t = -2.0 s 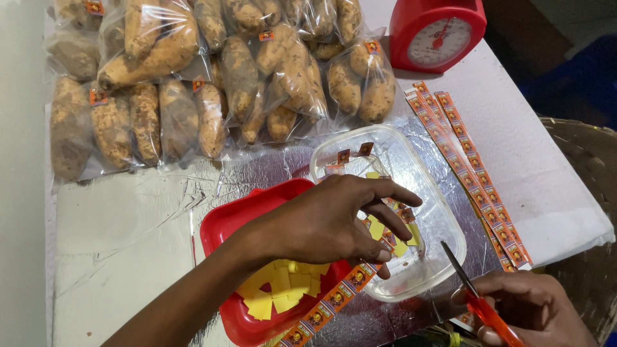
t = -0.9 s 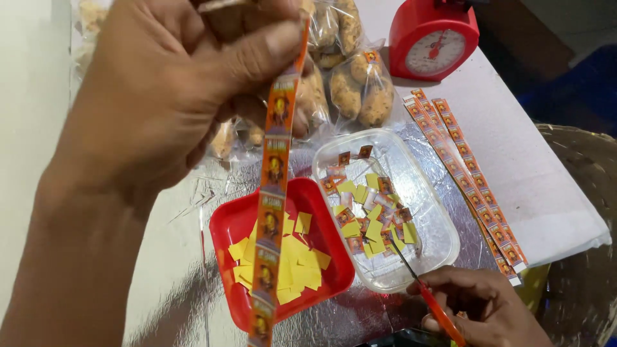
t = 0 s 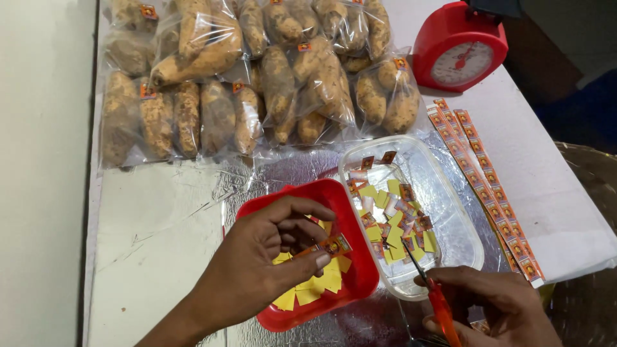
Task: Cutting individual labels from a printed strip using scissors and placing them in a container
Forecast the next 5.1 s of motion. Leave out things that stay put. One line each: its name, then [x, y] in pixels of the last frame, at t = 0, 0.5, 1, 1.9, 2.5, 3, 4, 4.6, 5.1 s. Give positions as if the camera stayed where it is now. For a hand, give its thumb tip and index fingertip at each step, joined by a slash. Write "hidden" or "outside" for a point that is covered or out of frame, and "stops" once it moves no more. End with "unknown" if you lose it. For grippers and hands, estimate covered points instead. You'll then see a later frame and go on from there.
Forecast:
red-handled scissors: [434, 292] [401, 291] [407, 281] [393, 280] [394, 281] [393, 278] [393, 281] stops
orange printed label strip: [310, 254] [328, 249] [325, 248] [328, 245] [327, 245] [327, 244] [328, 246] [328, 246] [333, 250]
left hand: [330, 260]/[332, 222] [336, 258]/[338, 256] [332, 257]/[331, 249] [332, 255]/[340, 252] [331, 254]/[339, 255] [329, 255]/[341, 251] [331, 257]/[340, 254] stops
right hand: [423, 322]/[424, 280] [405, 311]/[399, 281] [399, 309]/[402, 264] [398, 302]/[388, 261] [397, 306]/[390, 266] [393, 310]/[388, 267] [398, 303]/[391, 265] stops

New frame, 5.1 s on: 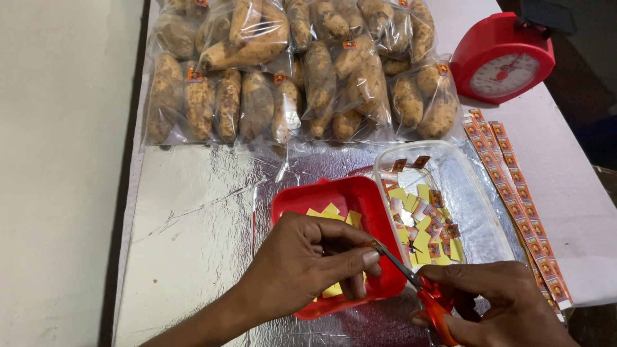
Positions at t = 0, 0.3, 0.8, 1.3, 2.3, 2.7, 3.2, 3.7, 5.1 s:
red-handled scissors: [421, 287] [421, 288] [420, 288] [420, 288] [420, 287] [419, 289] [418, 289] [449, 285] [501, 318]
orange printed label strip: [373, 246] [373, 245] [374, 246] [375, 249] [375, 253] [374, 254] [374, 253] [363, 243] [421, 280]
left hand: [375, 257]/[381, 253] [376, 257]/[381, 255] [376, 257]/[382, 255] [377, 261]/[383, 258] [378, 265]/[385, 260] [375, 265]/[383, 258] [377, 264]/[383, 259] [375, 254]/[381, 238] [502, 249]/[519, 246]
right hand: [427, 309]/[426, 271] [430, 310]/[426, 271] [431, 307]/[421, 272] [429, 310]/[422, 272] [424, 309]/[420, 272] [424, 309]/[415, 275] [428, 308]/[415, 274] [443, 311]/[438, 267] outside/[481, 310]

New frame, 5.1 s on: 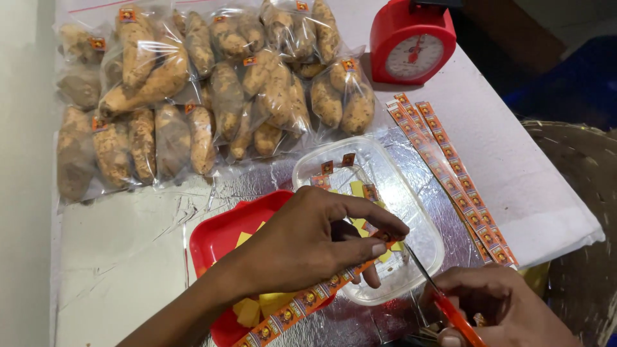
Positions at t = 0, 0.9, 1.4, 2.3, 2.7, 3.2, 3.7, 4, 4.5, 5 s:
red-handled scissors: [443, 302] [484, 292] [440, 294] [419, 301] stops
orange printed label strip: [314, 296] [308, 287] [292, 278] [303, 293] [303, 293] [304, 293] [305, 294] [305, 296] stops
left hand: [388, 248]/[406, 240] [368, 245]/[388, 228] [359, 238]/[385, 220] [351, 258]/[385, 238] [345, 257]/[383, 236] [346, 260]/[383, 237] [348, 262]/[383, 237] [349, 267]/[385, 242] [352, 265]/[387, 240] [354, 267]/[390, 242]
right hand: [437, 336]/[425, 297] [443, 327]/[459, 283] [415, 332]/[414, 295] [442, 336]/[416, 292] [434, 334]/[408, 291] [431, 333]/[407, 290] [435, 329]/[410, 290] [431, 335]/[409, 293] [420, 324]/[402, 299] [420, 323]/[400, 300]

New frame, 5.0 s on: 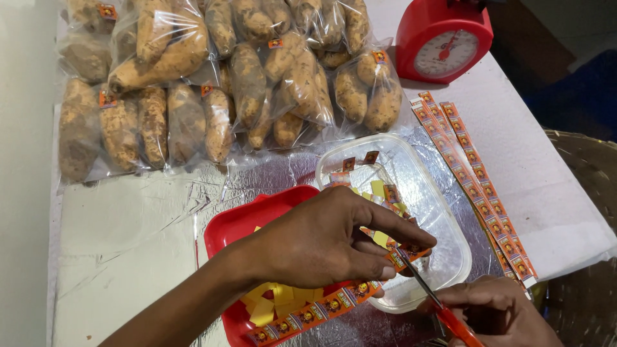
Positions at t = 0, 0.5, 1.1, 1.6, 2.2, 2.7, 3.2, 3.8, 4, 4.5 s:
red-handled scissors: [442, 310] [441, 310] [440, 310] [440, 309] [439, 309] [440, 309] [438, 310] [473, 317] [478, 314] [451, 318]
orange printed label strip: [340, 300] [341, 299] [340, 300] [341, 301] [340, 303] [340, 306] [338, 307] [318, 308] [318, 307] [344, 296]
left hand: [392, 271]/[431, 246] [392, 274]/[431, 249] [393, 273]/[433, 247] [394, 273]/[433, 247] [392, 274]/[434, 246] [394, 277]/[435, 252] [395, 277]/[437, 252] [384, 270]/[424, 226] [387, 268]/[417, 235] [425, 248]/[421, 214]
right hand: [446, 330]/[422, 305] [441, 326]/[421, 301] [443, 331]/[422, 305] [443, 334]/[423, 301] [442, 336]/[423, 300] [444, 332]/[424, 301] [441, 334]/[423, 301] [483, 346]/[462, 303] [487, 341]/[471, 300] [455, 346]/[435, 305]

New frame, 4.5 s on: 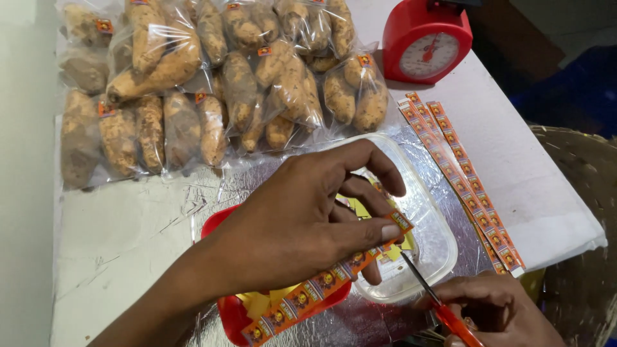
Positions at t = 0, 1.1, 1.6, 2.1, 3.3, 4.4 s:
red-handled scissors: [440, 307] [376, 311] [370, 309] [372, 308] [374, 312] [368, 314]
orange printed label strip: [327, 280] [238, 335] [237, 339] [228, 343] [236, 343] outside
left hand: [398, 234]/[396, 204] [292, 281]/[302, 231] [290, 286]/[302, 229] [284, 289]/[297, 224] [296, 298]/[307, 295] [292, 306]/[309, 301]
right hand: [444, 334]/[425, 296] [381, 341]/[371, 291] [377, 333]/[366, 291] [376, 337]/[366, 289] [377, 342]/[366, 295] [374, 342]/[360, 294]

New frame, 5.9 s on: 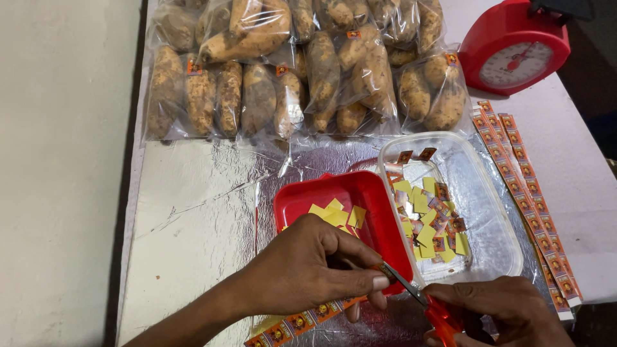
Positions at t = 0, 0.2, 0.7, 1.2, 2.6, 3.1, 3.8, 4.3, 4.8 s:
red-handled scissors: [430, 308] [429, 309] [427, 305] [463, 294] [495, 310] [489, 308] stops
orange printed label strip: [316, 314] [316, 315] [314, 313] [314, 298] [421, 259] [411, 271] [409, 270] [413, 273] [416, 273]
left hand: [386, 286]/[393, 286] [386, 289]/[392, 291] [386, 287]/[392, 287] [387, 254]/[372, 227] [487, 242]/[521, 224] [478, 246]/[513, 230] [473, 249]/[511, 231] [478, 254]/[513, 236] [484, 254]/[517, 233]
right hand: [435, 332]/[425, 289] [432, 338]/[423, 289] [432, 336]/[421, 290] [457, 323]/[451, 282] [501, 342]/[480, 300] [494, 339]/[479, 295] stops

